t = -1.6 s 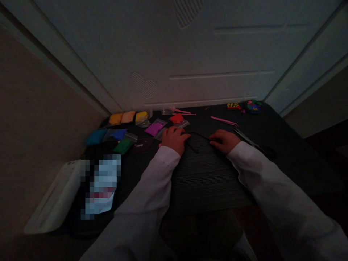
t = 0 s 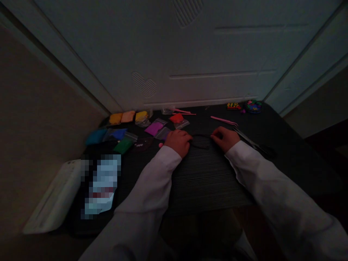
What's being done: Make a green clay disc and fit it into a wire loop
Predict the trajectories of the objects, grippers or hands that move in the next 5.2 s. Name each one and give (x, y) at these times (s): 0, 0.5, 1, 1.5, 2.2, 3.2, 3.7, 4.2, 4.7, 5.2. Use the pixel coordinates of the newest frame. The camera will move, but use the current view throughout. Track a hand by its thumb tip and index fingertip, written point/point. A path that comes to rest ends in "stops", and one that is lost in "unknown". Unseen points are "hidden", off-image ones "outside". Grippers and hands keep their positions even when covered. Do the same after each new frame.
left hand: (188, 142)/(193, 139) (188, 142)/(192, 139) (189, 142)/(193, 139) (189, 142)/(192, 139) (189, 142)/(192, 139) (190, 142)/(192, 139) (191, 141)/(193, 138) (190, 141)/(193, 139) (185, 136)/(188, 132) (185, 135)/(186, 133)
right hand: (212, 137)/(213, 136) (213, 134)/(211, 131) (210, 134)/(212, 135) (207, 136)/(213, 133) (213, 136)/(209, 134) (210, 135)/(209, 133) (209, 134)/(210, 133) (209, 132)/(208, 126) (206, 133)/(208, 130) (207, 137)/(205, 128)

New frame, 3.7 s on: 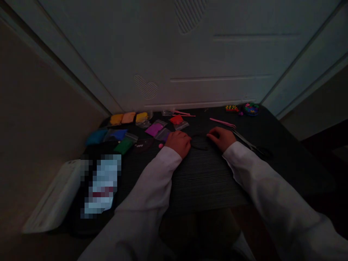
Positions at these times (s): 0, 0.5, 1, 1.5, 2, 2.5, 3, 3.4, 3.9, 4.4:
left hand: (190, 142)/(192, 140) (190, 142)/(192, 140) (185, 138)/(187, 133) (185, 136)/(186, 134) (186, 138)/(188, 135) (186, 138)/(188, 135) (189, 145)/(195, 138) (188, 144)/(194, 137) (188, 143)/(195, 138) (195, 142)/(192, 141)
right hand: (208, 135)/(209, 135) (208, 134)/(207, 128) (205, 134)/(207, 132) (206, 138)/(204, 130) (206, 134)/(203, 132) (205, 138)/(206, 135) (207, 136)/(204, 132) (208, 139)/(207, 136) (209, 141)/(206, 135) (205, 138)/(204, 134)

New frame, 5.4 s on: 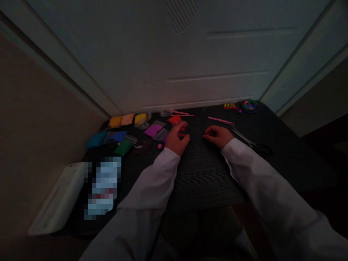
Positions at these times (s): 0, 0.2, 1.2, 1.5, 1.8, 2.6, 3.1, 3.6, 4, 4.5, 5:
left hand: (189, 135)/(186, 122) (189, 138)/(187, 127) (189, 140)/(189, 133) (189, 141)/(189, 133) (189, 142)/(191, 133) (191, 142)/(193, 136) (192, 143)/(193, 134) (192, 142)/(191, 132) (192, 142)/(191, 132) (191, 143)/(192, 132) (192, 142)/(192, 129)

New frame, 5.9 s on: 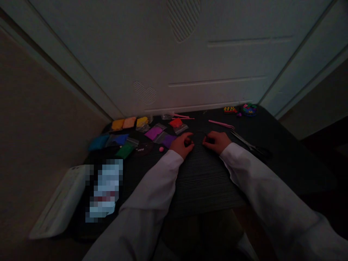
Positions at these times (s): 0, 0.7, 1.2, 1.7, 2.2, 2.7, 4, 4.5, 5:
thin black flexible strip: (198, 130) (199, 123) (197, 125) (196, 126) (195, 127) (193, 131) (193, 133) (194, 134) (196, 133)
left hand: (194, 145)/(193, 135) (192, 141)/(190, 130) (193, 141)/(193, 137) (192, 140)/(192, 141) (189, 137)/(193, 142) (188, 134)/(194, 139) (188, 134)/(188, 132) stops
right hand: (204, 144)/(204, 142) (208, 137)/(204, 132) (207, 138)/(204, 133) (207, 138)/(203, 134) (206, 139)/(202, 134) (206, 140)/(202, 135) (205, 141)/(201, 138) (206, 144)/(202, 143) (207, 142)/(203, 142)

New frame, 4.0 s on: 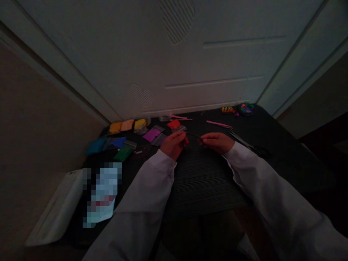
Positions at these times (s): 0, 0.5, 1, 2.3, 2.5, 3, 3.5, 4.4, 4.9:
thin black flexible strip: (190, 134) (191, 135) (194, 135) (196, 139) (196, 140) (196, 139) (196, 140) (197, 142) (197, 137)
left hand: (185, 135)/(185, 134) (185, 136)/(186, 134) (186, 137)/(186, 135) (192, 142)/(191, 138) (193, 143)/(191, 139) (193, 143)/(192, 138) (193, 143)/(191, 139) (196, 145)/(195, 141) (193, 141)/(192, 137)

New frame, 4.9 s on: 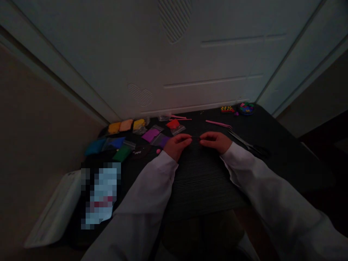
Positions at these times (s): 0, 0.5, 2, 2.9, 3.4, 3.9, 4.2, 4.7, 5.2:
left hand: (192, 141)/(191, 137) (193, 143)/(192, 136) (190, 149)/(193, 142) (190, 150)/(193, 142) (191, 150)/(192, 140) (192, 148)/(193, 137) stops

